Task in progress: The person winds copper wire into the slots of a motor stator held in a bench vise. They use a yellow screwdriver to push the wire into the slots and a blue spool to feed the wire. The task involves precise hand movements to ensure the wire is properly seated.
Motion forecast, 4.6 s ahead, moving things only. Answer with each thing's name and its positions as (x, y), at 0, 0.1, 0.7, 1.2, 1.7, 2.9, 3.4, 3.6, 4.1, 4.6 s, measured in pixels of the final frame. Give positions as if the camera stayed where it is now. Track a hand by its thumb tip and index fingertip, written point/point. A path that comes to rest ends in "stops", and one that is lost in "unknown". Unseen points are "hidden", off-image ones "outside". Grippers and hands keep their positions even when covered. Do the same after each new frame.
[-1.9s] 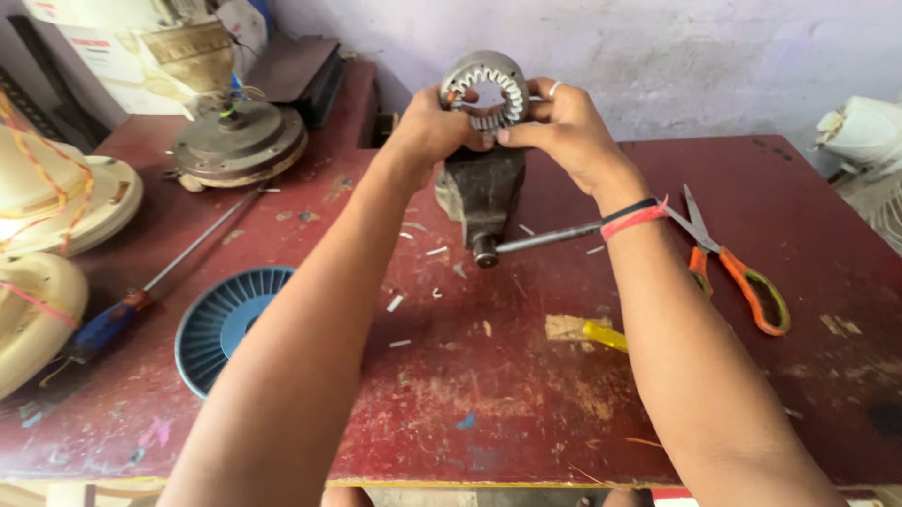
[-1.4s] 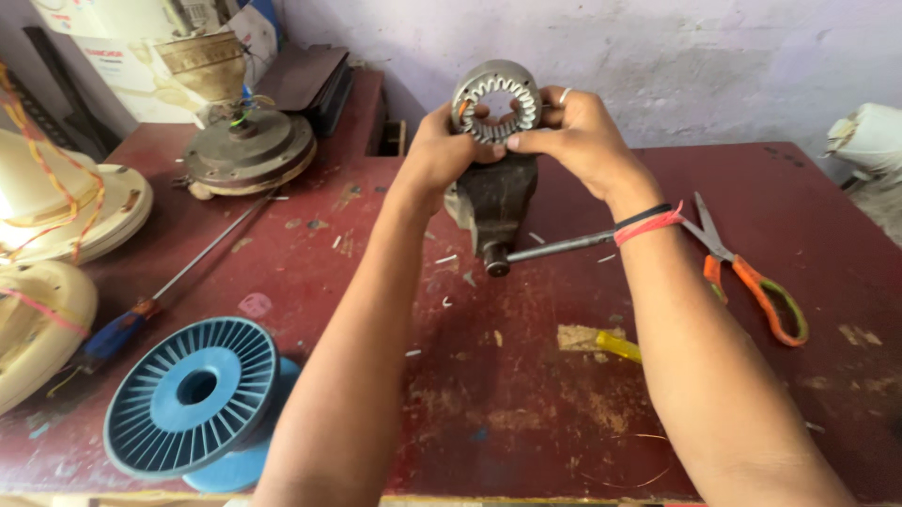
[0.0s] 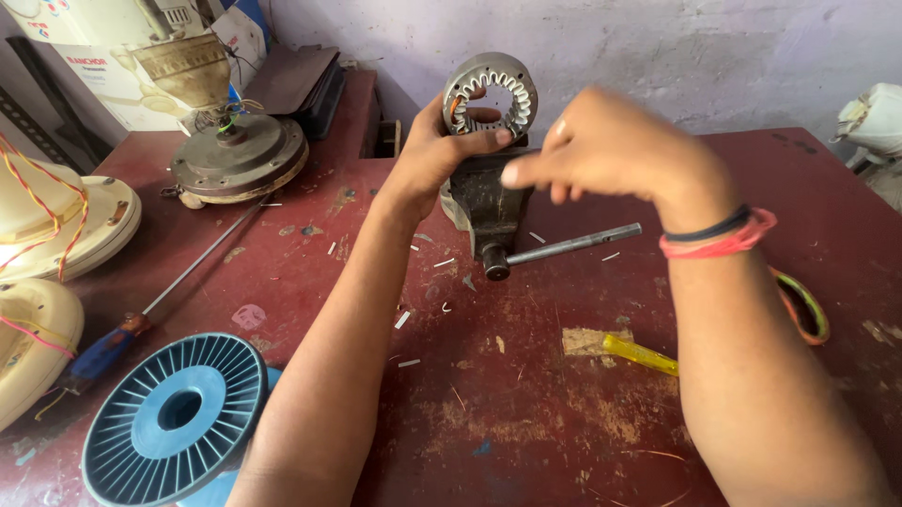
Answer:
thin copper wire: (510, 166) (495, 198) (519, 158) (519, 146) (504, 127) (472, 191) (523, 177) (521, 176) (504, 129) (504, 127)
left hand: (504, 140)/(486, 91) (511, 147)/(488, 94) (509, 153)/(485, 98) (505, 147)/(489, 96) (505, 146)/(489, 100) (492, 139)/(490, 112) (489, 153)/(486, 102) (468, 141)/(487, 98) (474, 146)/(496, 113) (479, 144)/(493, 110)
right hand: (518, 179)/(561, 191) (492, 211)/(537, 218) (523, 147)/(522, 152) (517, 119)/(524, 123) (509, 116)/(515, 116) (473, 188)/(499, 190) (518, 135)/(527, 156) (512, 133)/(526, 162) (503, 124)/(524, 145) (505, 124)/(521, 145)

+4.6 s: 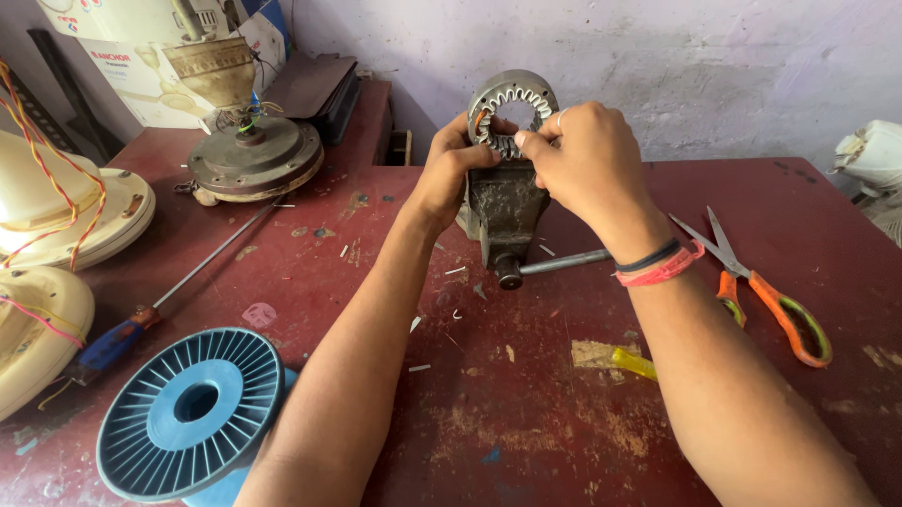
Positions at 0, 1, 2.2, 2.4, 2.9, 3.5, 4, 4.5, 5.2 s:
thin copper wire: (519, 141) (521, 140) (531, 146) (527, 153) (535, 175) (550, 191) (563, 210) (541, 212) (519, 164)
left hand: (492, 156)/(507, 125) (518, 149)/(516, 110) (511, 162)/(518, 130) (508, 160)/(517, 126) (518, 159)/(519, 135) (517, 168)/(521, 140) (513, 166)/(518, 141) (515, 167)/(518, 144) (505, 170)/(506, 143)
right hand: (520, 138)/(534, 159) (518, 136)/(534, 161) (535, 139)/(536, 126) (531, 150)/(527, 137) (541, 168)/(548, 155) (549, 171)/(552, 178) (566, 181)/(565, 191) (548, 203)/(560, 212) (525, 155)/(532, 96)

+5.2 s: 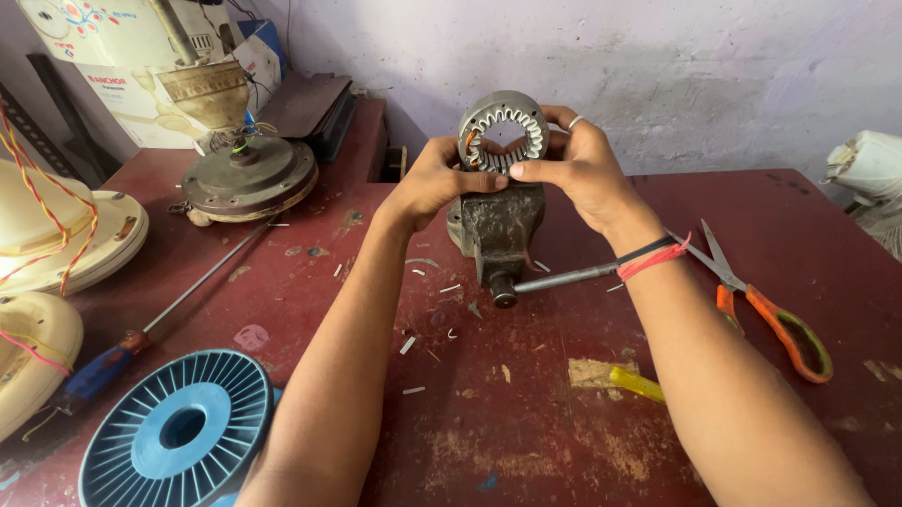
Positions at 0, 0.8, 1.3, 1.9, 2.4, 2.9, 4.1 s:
thin copper wire: (513, 180) (503, 211) (541, 185) (559, 208) (551, 251) (535, 211) (539, 199)
left hand: (499, 186)/(500, 159) (505, 184)/(505, 161) (516, 178)/(509, 165) (512, 180)/(508, 168) (516, 179)/(510, 165) (517, 181)/(504, 159) (502, 170)/(502, 158)
right hand: (518, 171)/(524, 113) (508, 160)/(522, 115) (544, 180)/(542, 114) (553, 194)/(559, 203) (552, 254)/(567, 261) (547, 202)/(537, 203) (538, 163)/(532, 160)

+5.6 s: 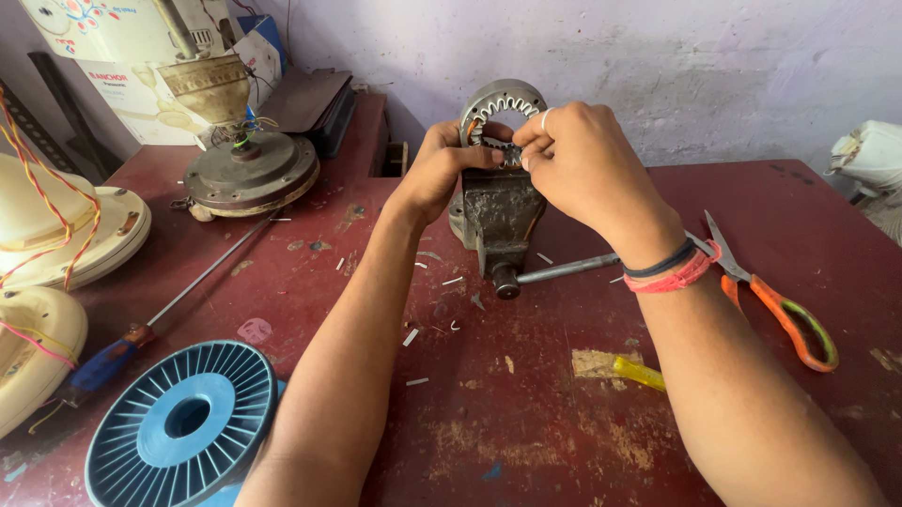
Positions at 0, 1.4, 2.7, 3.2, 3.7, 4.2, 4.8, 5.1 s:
thin copper wire: (527, 169) (534, 190) (545, 206) (543, 202) (550, 216) (546, 247) (527, 210) (530, 206)
left hand: (496, 158)/(508, 134) (511, 172)/(499, 135) stops
right hand: (528, 154)/(516, 136) (538, 170)/(548, 184) (549, 193)/(557, 202) (549, 195)/(558, 201) (557, 211)/(571, 218) (549, 249)/(568, 251) (522, 164)/(529, 99) (526, 165)/(536, 109)

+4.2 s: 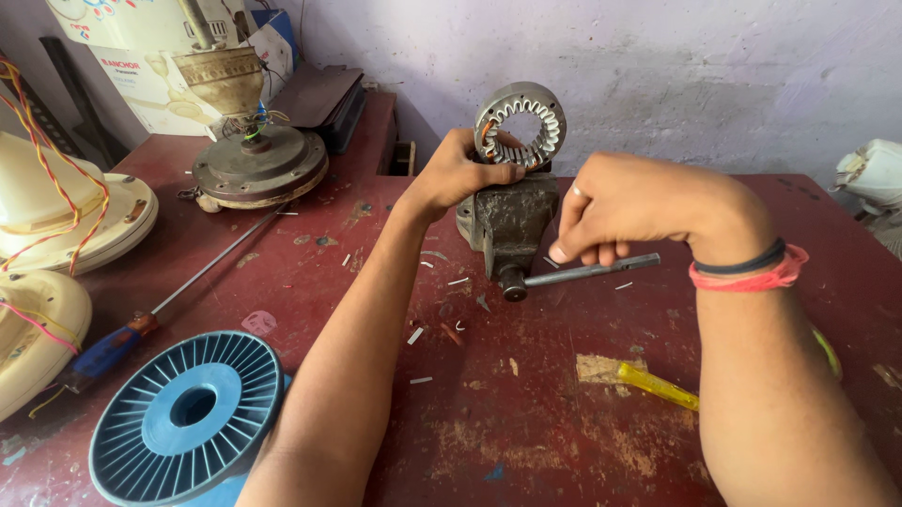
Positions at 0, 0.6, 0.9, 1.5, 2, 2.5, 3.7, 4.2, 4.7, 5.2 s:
thin copper wire: (552, 251) (533, 214) (536, 210) (537, 203) (533, 226) (460, 353) (522, 225) (530, 174) (538, 158) (537, 180)
left hand: (518, 176)/(519, 152) (510, 176)/(509, 130) (513, 174)/(511, 135) (518, 173)/(520, 142) (519, 170)/(522, 144) (518, 169)/(521, 144) (525, 173)/(521, 124) (521, 169)/(518, 125) (526, 166)/(518, 130) (521, 160)/(521, 136)
right hand: (556, 253)/(574, 256) (531, 167)/(540, 103) (534, 168)/(547, 113) (543, 171)/(559, 176) (540, 226)/(538, 223) outside (532, 230)/(523, 222) (537, 171)/(536, 165) (543, 156)/(534, 138) (546, 183)/(546, 176)

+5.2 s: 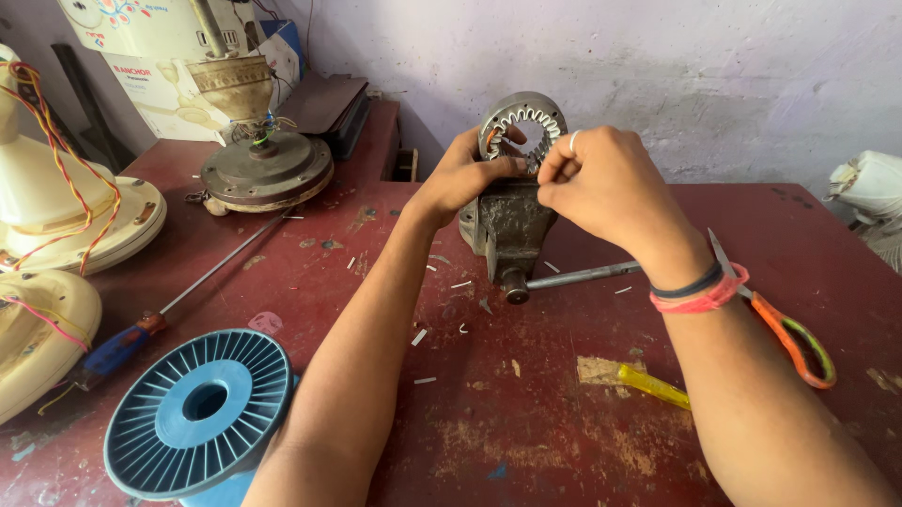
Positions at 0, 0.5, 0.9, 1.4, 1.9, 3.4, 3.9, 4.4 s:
thin copper wire: (538, 186) (542, 177) (539, 183) (540, 211) (539, 212) (552, 210) (484, 270) hidden
left hand: (522, 167)/(523, 144) (518, 176)/(515, 141) (518, 174)/(521, 144) (514, 171)/(518, 146) (514, 172)/(527, 143) (517, 176)/(521, 159) stops
right hand: (547, 189)/(547, 183) (552, 170)/(545, 159) (540, 173)/(534, 144) (540, 169)/(533, 142) (537, 176)/(533, 141) (559, 200)/(565, 205) (482, 381)/(484, 376) unknown

